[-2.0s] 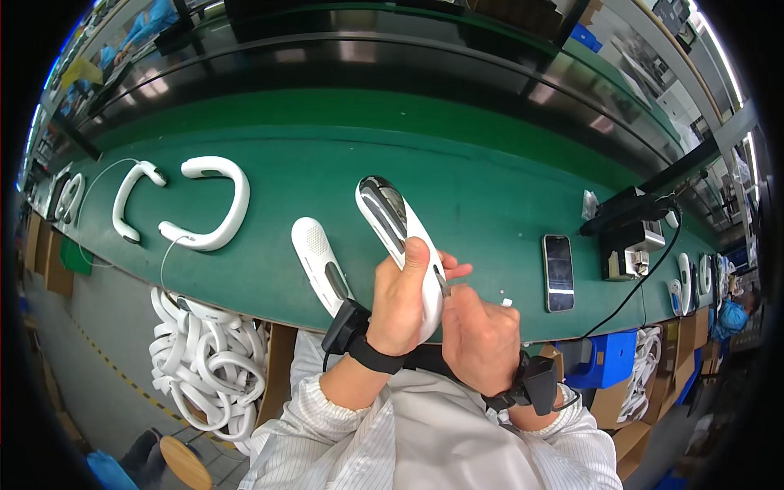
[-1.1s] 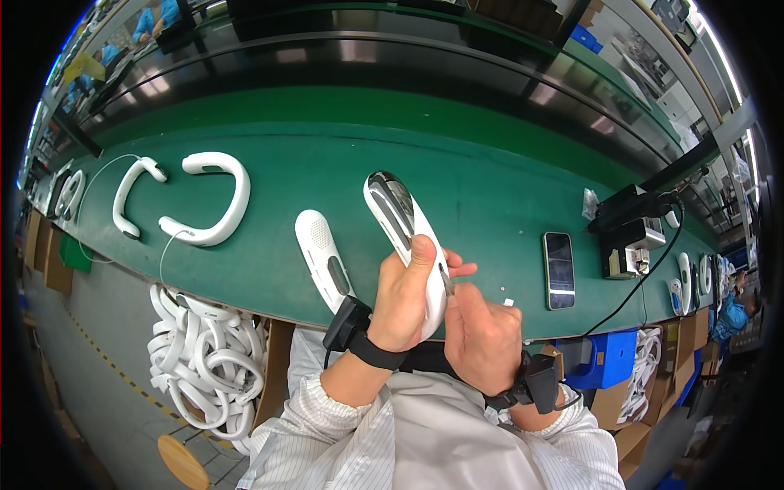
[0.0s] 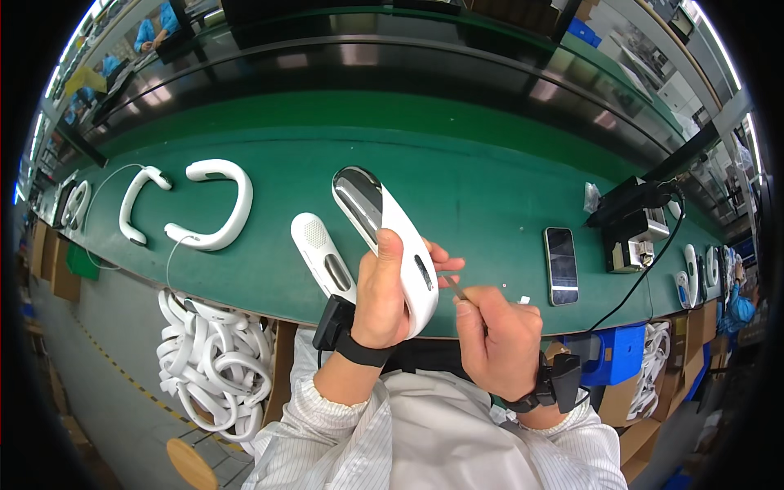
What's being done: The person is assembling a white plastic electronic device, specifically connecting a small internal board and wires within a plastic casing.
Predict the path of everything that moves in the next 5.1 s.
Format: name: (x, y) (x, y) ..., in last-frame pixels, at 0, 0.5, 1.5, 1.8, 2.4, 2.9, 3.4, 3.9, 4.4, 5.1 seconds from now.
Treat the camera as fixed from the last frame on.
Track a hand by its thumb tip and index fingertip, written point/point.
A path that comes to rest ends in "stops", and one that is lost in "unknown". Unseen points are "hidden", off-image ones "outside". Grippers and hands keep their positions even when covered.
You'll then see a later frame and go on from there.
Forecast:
white U-shaped neck fan: (392, 224) (392, 232) (421, 263) (425, 256) (434, 283) (426, 290) (428, 286) (422, 288) (414, 307) (409, 315)
thin flat metal pry strip: (456, 289) (444, 294) (473, 240) stops
left hand: (373, 230)/(433, 247) (376, 241)/(438, 255) (443, 314)/(440, 278) (425, 314)/(423, 291) (429, 336)/(413, 286) (419, 337)/(412, 301) (427, 346)/(418, 298) (417, 344)/(411, 305) (405, 350)/(400, 321) (412, 365)/(402, 319)
right hand: (463, 305)/(468, 302) (450, 308)/(456, 303) (447, 277)/(423, 238) (437, 272)/(409, 241) (436, 317)/(423, 261) (426, 320)/(416, 269) (433, 316)/(416, 262) (423, 314)/(408, 268) (430, 326)/(402, 286) (409, 343)/(388, 308)

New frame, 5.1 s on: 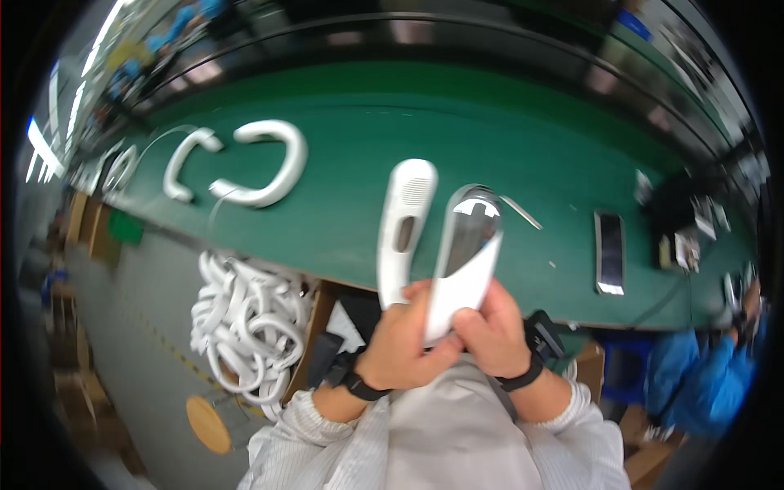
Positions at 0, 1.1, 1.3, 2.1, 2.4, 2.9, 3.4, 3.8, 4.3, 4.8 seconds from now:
white U-shaped neck fan: (461, 282) (483, 286) (472, 285) (397, 288) (394, 238) (392, 238) (429, 254) (437, 226) (435, 213) (437, 200)
left hand: (457, 335)/(453, 285) (488, 334)/(480, 294) (469, 321)/(474, 274) (405, 353)/(385, 284) (402, 318)/(387, 265) (401, 307)/(390, 252) (436, 322)/(427, 277) (443, 281)/(453, 264) (431, 240)/(448, 246) (431, 261)/(443, 248)
right hand: (457, 310)/(440, 274) (480, 308)/(455, 269) (458, 307)/(446, 265) (384, 320)/(393, 271) (337, 308)/(344, 284) (339, 299)/(336, 288) (396, 288)/(388, 250) (485, 218)/(403, 220) (461, 214)/(405, 224) (466, 188)/(412, 198)

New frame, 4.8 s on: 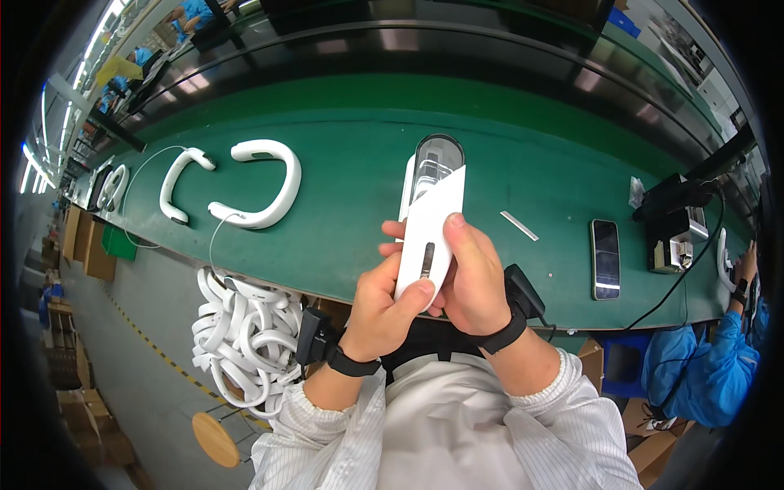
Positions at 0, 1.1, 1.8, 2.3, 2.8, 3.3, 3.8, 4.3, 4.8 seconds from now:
white U-shaped neck fan: (430, 220) (424, 248) (419, 252) (417, 242) (412, 235) stops
left hand: (427, 281)/(438, 267) (418, 280)/(434, 284) (417, 297)/(420, 274) (415, 301)/(421, 274) (368, 273)/(418, 268) (416, 300)/(424, 258) (413, 295)/(424, 259) (413, 299)/(425, 259) (404, 303)/(421, 259)
right hand: (458, 209)/(404, 219) (443, 264)/(398, 250) (436, 270)/(396, 252) (430, 258)/(399, 259) (425, 244)/(395, 253) (437, 228)/(394, 239) (436, 227)/(402, 246) (438, 225)/(394, 238) (435, 230)/(392, 240)

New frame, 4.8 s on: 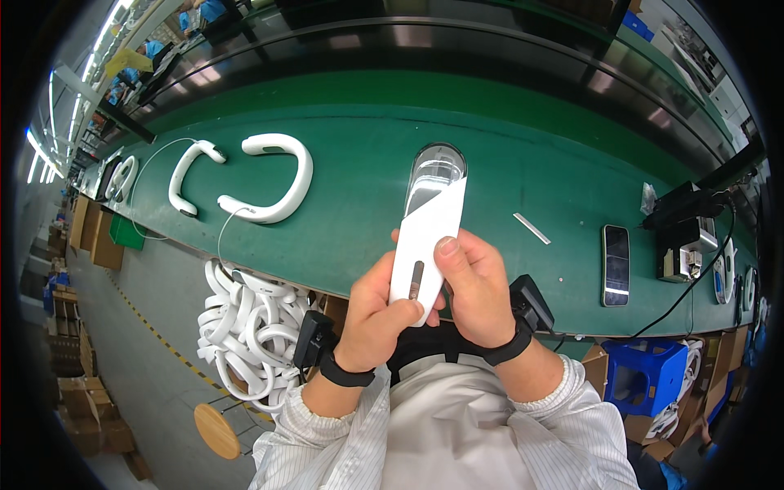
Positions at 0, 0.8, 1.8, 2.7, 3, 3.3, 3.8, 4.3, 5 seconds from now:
white U-shaped neck fan: (426, 233) (434, 238) (476, 259) (479, 285) (475, 290) (485, 302) (477, 342) (483, 352) (505, 279)
left hand: (414, 304)/(433, 260) (431, 299)/(438, 267) (467, 318)/(469, 271) (483, 350)/(469, 308) (477, 350)/(461, 316) (481, 355)/(476, 307) (485, 403)/(503, 346) (497, 392)/(493, 356) (494, 360)/(497, 311)
right hand: (450, 232)/(405, 240) (456, 239)/(412, 246) (469, 305)/(459, 253) (462, 330)/(465, 285) (459, 333)/(466, 286) (473, 336)/(473, 294) (459, 366)/(463, 316) (457, 372)/(461, 335) (495, 308)/(479, 279)

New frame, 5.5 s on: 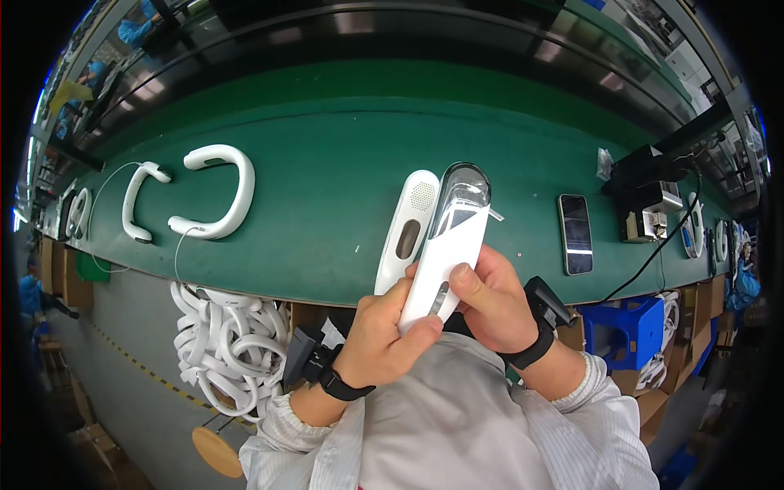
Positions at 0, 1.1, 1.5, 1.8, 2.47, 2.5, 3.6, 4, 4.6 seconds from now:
white U-shaped neck fan: (447, 250) (449, 243) (449, 241) (449, 240) (444, 238) (444, 238) (457, 231) (460, 229) (458, 236)
left hand: (432, 317)/(436, 291) (437, 304)/(432, 295) (434, 306)/(431, 295) (435, 304)/(433, 296) (428, 297)/(424, 292) (428, 297)/(423, 292) (455, 313)/(446, 264) (462, 306)/(452, 264) (461, 311)/(450, 272)

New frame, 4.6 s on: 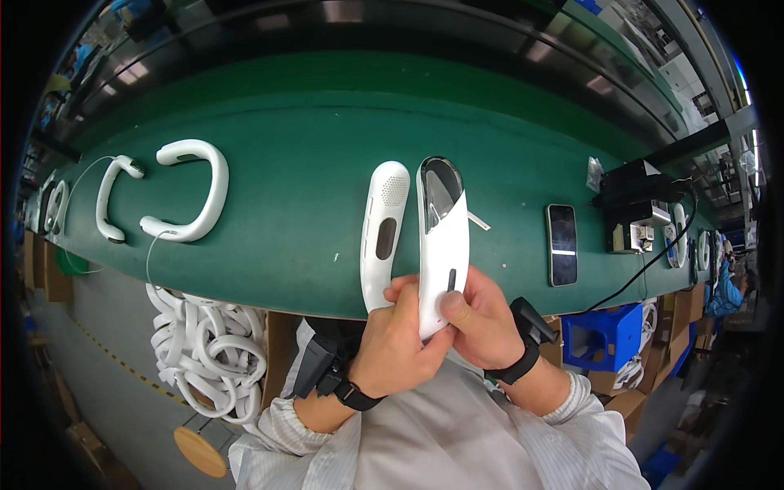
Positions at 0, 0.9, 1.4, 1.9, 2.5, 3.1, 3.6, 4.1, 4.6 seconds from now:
white U-shaped neck fan: (442, 249) (442, 263) (432, 256) (435, 259) (431, 258) (431, 258) (445, 259) (422, 301) (311, 487)
left hand: (443, 325)/(432, 284) (444, 338)/(434, 295) (440, 334)/(429, 292) (438, 334)/(432, 295) (436, 339)/(429, 295) (437, 338)/(428, 293) (450, 335)/(432, 288) (448, 362)/(412, 321) (326, 474)/(326, 478)
right hand: (446, 291)/(416, 268) (443, 308)/(421, 286) (438, 310)/(416, 276) (433, 319)/(416, 284) (432, 323)/(413, 279) (433, 308)/(410, 281) (447, 312)/(418, 284) (453, 318)/(400, 298) (363, 226)/(352, 226)

